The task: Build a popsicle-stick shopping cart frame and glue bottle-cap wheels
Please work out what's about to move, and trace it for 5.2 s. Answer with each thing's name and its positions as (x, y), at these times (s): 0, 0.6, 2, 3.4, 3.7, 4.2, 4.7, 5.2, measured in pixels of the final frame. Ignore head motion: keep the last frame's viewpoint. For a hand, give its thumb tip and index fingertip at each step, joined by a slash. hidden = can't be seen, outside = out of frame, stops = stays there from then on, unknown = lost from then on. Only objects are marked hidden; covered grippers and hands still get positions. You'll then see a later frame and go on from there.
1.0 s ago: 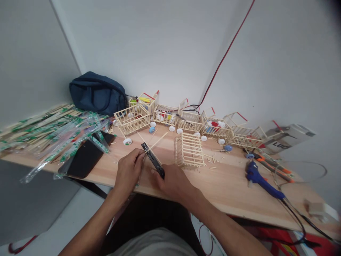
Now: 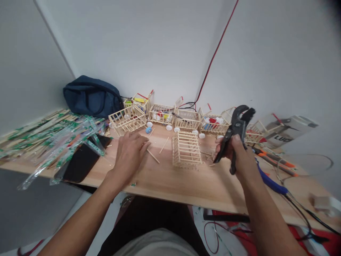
black cutting pliers: (192, 150) (229, 137) (227, 137) stops
left hand: (151, 144)/(149, 146) (152, 141)/(155, 143) (198, 137)/(198, 141) (196, 150)/(199, 153) (197, 151)/(199, 152) (198, 153)/(200, 152) stops

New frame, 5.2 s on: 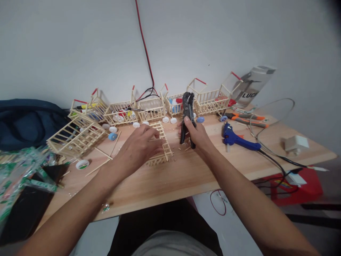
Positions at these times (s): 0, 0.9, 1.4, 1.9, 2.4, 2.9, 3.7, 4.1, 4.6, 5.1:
black cutting pliers: (188, 117) (187, 117) (188, 117) (187, 118) (187, 118) (187, 119) (190, 119) (150, 159) (156, 167) (164, 166)
short wooden stick: (164, 149) (163, 149) (163, 149) (165, 150) (106, 148) (109, 156) (115, 157) (146, 178) (136, 178) (125, 172)
long wooden stick: (106, 154) (106, 154) (106, 154) (106, 154) (106, 154) (106, 154) (103, 163) (93, 166) (86, 173) (97, 161)
left hand: (163, 148)/(164, 145) (162, 149)/(164, 145) (161, 147)/(164, 145) (161, 145)/(163, 146) (105, 153)/(105, 155) (109, 161)/(113, 160) (100, 157)/(111, 162) (121, 172)/(125, 180) (117, 176)/(120, 184) (114, 177)/(125, 163)
right hand: (185, 117)/(179, 126) (185, 117)/(179, 126) (185, 117)/(179, 127) (185, 117)/(179, 126) (185, 118)/(178, 127) (182, 120)/(179, 127) (181, 122)/(179, 129) (135, 175)/(152, 190) (136, 184)/(145, 189) (139, 178)/(146, 186)

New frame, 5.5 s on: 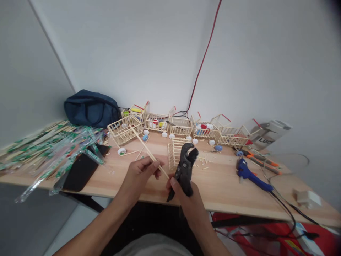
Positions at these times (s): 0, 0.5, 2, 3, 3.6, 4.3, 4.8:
black cutting pliers: (184, 171) (230, 150) (175, 180) (175, 192) (163, 188) (159, 183) (155, 178)
short wooden stick: (155, 160) hidden (160, 173) (148, 204) (136, 205) (143, 182) (142, 179)
long wooden stick: (149, 151) hidden (161, 165) (151, 198) (147, 184) (147, 177) (146, 171)
left hand: (159, 161)/(161, 166) (150, 160)/(148, 167) (165, 163)/(165, 172) (165, 189)/(168, 196) (149, 189)/(143, 204) (142, 184)/(139, 195) (139, 181)/(139, 190)
right hand: (172, 178)/(168, 184) (216, 150)/(212, 149) (164, 189)/(163, 195) (179, 199)/(180, 218) (166, 194)/(171, 212) (158, 193)/(170, 204) (155, 184)/(165, 196)

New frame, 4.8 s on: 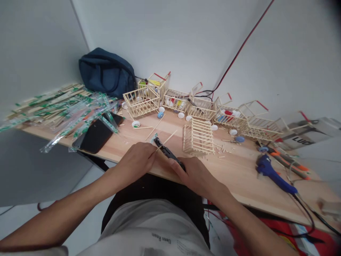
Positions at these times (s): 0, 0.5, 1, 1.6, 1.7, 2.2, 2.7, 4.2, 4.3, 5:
black cutting pliers: (169, 154) (168, 152) (167, 151) (250, 141) (250, 143) (236, 147) (255, 142) stops
short wooden stick: (155, 153) (154, 150) (152, 147) (166, 133) (180, 133) (211, 130) (215, 131) (211, 134) stops
long wooden stick: (160, 146) (158, 146) (154, 146) (168, 135) (182, 135) (213, 131) (216, 133) hidden hidden hidden
left hand: (152, 154)/(151, 163) (152, 152)/(151, 160) (153, 150)/(147, 159) (171, 126)/(168, 126) (186, 127)/(180, 126) (222, 127)/(208, 127) (226, 130)/(212, 125) (207, 125)/(209, 126) (206, 125)/(208, 128) (207, 130)/(203, 132)
right hand: (169, 160)/(176, 173) (167, 158)/(176, 173) (165, 157)/(176, 170) (238, 149)/(233, 161) (241, 149)/(241, 157) (223, 150)/(239, 150) (237, 140)/(230, 142) (214, 143)/(216, 151) (214, 143)/(216, 151) (215, 143)/(219, 150)

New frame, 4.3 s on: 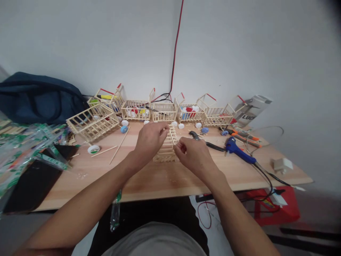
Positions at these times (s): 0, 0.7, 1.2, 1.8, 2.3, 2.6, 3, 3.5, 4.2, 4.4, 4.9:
short wooden stick: (172, 139) (173, 140) (175, 142) (177, 150) (176, 150) (176, 150) (175, 146) hidden hidden hidden hidden
left hand: (165, 132)/(168, 133) (169, 135)/(166, 138) (170, 137)/(172, 138) (173, 141)/(173, 145) stops
right hand: (178, 146)/(181, 153) (178, 146)/(183, 152) (177, 146)/(183, 152) (182, 148)/(185, 154) (179, 158)/(177, 150) (179, 158)/(177, 151) (178, 158)/(176, 151) (168, 164)/(171, 150) (169, 160)/(168, 153) stops

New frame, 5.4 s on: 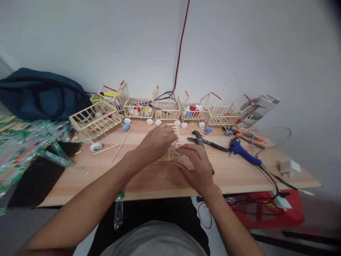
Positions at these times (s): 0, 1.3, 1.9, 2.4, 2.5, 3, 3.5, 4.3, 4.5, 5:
short wooden stick: hidden (176, 146) (177, 143) (177, 143) (177, 143) (177, 143) (178, 151) (165, 177) (161, 179) (163, 183)
long wooden stick: (169, 154) (167, 152) (170, 150) (170, 151) (170, 152) (170, 151) (176, 150) (165, 179) (160, 181) (160, 186)
left hand: (175, 140)/(176, 142) (173, 139)/(176, 141) (162, 139)/(171, 144) (165, 142)/(167, 146) (165, 142)/(167, 147) (162, 140)/(167, 146) (168, 138)/(178, 142) (147, 183)/(157, 182) (146, 184)/(154, 189) (149, 189)/(158, 191)
right hand: (175, 161)/(177, 151) (178, 160)/(176, 156) (178, 160)/(177, 155) (179, 161)/(177, 156) (179, 160)/(177, 156) (180, 159)/(178, 154) (186, 163)/(181, 160) (181, 169)/(176, 170) (177, 173)/(169, 175) (170, 180)/(161, 177)

